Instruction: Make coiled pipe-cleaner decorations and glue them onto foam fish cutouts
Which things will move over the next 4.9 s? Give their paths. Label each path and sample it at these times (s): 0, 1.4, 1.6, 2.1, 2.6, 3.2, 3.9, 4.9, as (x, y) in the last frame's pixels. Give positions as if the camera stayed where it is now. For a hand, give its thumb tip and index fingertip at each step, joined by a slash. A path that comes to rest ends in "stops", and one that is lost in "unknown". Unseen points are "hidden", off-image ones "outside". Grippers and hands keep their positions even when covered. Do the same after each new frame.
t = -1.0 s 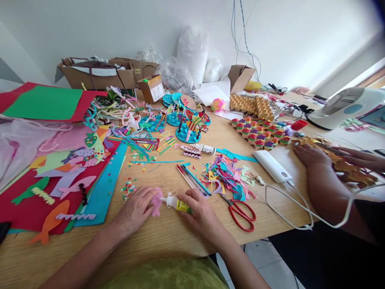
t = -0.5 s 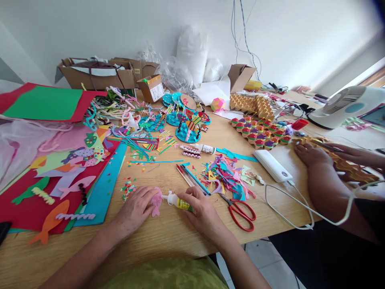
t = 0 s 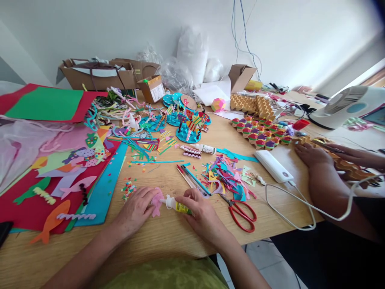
small glue bottle with yellow label: (177, 206) (178, 202) (179, 205) (178, 202) (177, 206) (179, 199) (186, 198) (190, 155)
right hand: (187, 211)/(173, 199) (188, 207)/(174, 196) (189, 209)/(175, 199) (187, 208)/(174, 198) (187, 213)/(173, 201) (186, 208)/(175, 196) (187, 206)/(184, 193) (192, 162)/(190, 156)

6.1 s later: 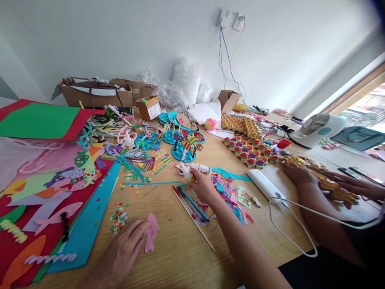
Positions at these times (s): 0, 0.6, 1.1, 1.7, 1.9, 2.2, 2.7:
small glue bottle with yellow label: (187, 173) (195, 175) stops
left hand: (141, 236)/(152, 224) (140, 236)/(153, 226) (139, 236)/(153, 225) (139, 236)/(153, 226) (138, 239)/(152, 228) (90, 222)/(105, 209) (68, 197)/(68, 199)
right hand: (189, 184)/(188, 172) (194, 179)/(196, 178) (194, 177)/(198, 174) (199, 171)/(203, 170) (197, 176)/(196, 172) (171, 203)/(169, 202) (170, 234)/(163, 234)

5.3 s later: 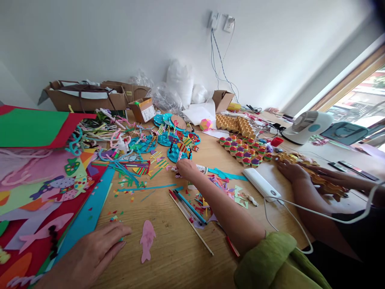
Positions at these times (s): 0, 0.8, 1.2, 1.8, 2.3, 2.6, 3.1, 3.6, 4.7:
white coiled pipe cleaner: (181, 172) (181, 172) (179, 171) (179, 170) (173, 170) (166, 174) (164, 175) (167, 184) (166, 192)
pale pink coiled pipe cleaner: hidden hidden hidden hidden hidden (175, 165) (176, 156) (162, 173) hidden
left hand: (124, 243)/(132, 234) (172, 171)/(180, 170) (169, 168)/(177, 168) (166, 169)/(169, 171) (161, 167)/(164, 170) (153, 174)/(158, 175) (153, 178)/(156, 180) (159, 185)/(161, 188) (162, 203)/(166, 204)
right hand: (179, 171)/(178, 171) (187, 180)/(194, 176) (189, 178)/(194, 175) (187, 176)/(187, 171) (181, 173)/(181, 174) (177, 166)/(179, 171) (182, 160)/(181, 162) (168, 177)/(168, 177) (158, 174)/(155, 174)

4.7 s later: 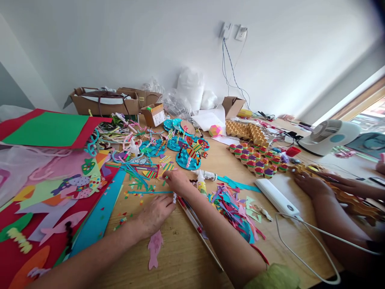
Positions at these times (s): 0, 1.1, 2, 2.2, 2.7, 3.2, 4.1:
white coiled pipe cleaner: (174, 197) (166, 199) (169, 196) (169, 197) (168, 196) (168, 199) (165, 198)
left hand: (170, 208)/(175, 210) (158, 208)/(164, 212) (157, 218)/(168, 215) (156, 218)/(167, 216) (156, 214)/(166, 215) (155, 220)/(165, 217) (157, 219)/(166, 217)
right hand: (167, 179)/(164, 178) (161, 183)/(157, 182) (163, 182)/(162, 182) (165, 181)/(164, 178) (163, 179)/(165, 181) (162, 179)/(161, 180) (164, 178)/(165, 178)

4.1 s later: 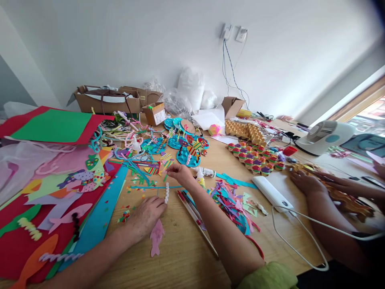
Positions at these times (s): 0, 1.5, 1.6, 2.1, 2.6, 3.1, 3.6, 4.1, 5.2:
white coiled pipe cleaner: (167, 193) (174, 199) stops
pale pink coiled pipe cleaner: (165, 174) (164, 230) (164, 231) (161, 231) hidden hidden hidden hidden hidden
left hand: (158, 212)/(167, 210) (149, 235)/(159, 233) (149, 234)/(159, 232) (149, 233)/(162, 228) (148, 235)/(163, 230) (150, 238)/(163, 230) (148, 236)/(164, 231) (148, 236)/(164, 232) (144, 235)/(163, 231)
right hand: (165, 173)/(166, 174) (169, 230)/(165, 234) (168, 230)/(164, 235) (164, 232)/(159, 234) (164, 233)/(159, 236) (165, 235)/(161, 238) (165, 234)/(161, 237) (166, 233)/(161, 236) (163, 238)/(160, 235)

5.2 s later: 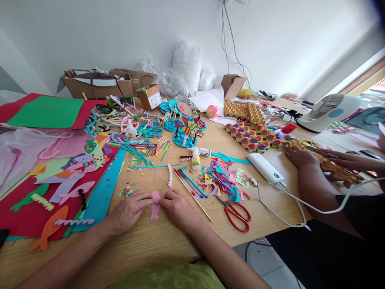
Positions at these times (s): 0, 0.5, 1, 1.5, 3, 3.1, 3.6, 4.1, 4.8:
left hand: (144, 204)/(160, 201) (145, 204)/(162, 200) (147, 206)/(162, 200) (147, 206)/(162, 201) (154, 190)/(159, 185) (155, 191)/(160, 185) (153, 196)/(155, 200) (154, 198)/(155, 202) (156, 199)/(155, 191)
right hand: (161, 206)/(158, 204) (161, 204)/(157, 204) (162, 204)/(157, 205) (162, 204)/(156, 204) (163, 202)/(162, 205) (163, 201)/(163, 205) (163, 202)/(162, 205) (168, 203)/(164, 205) (164, 204)/(161, 207)

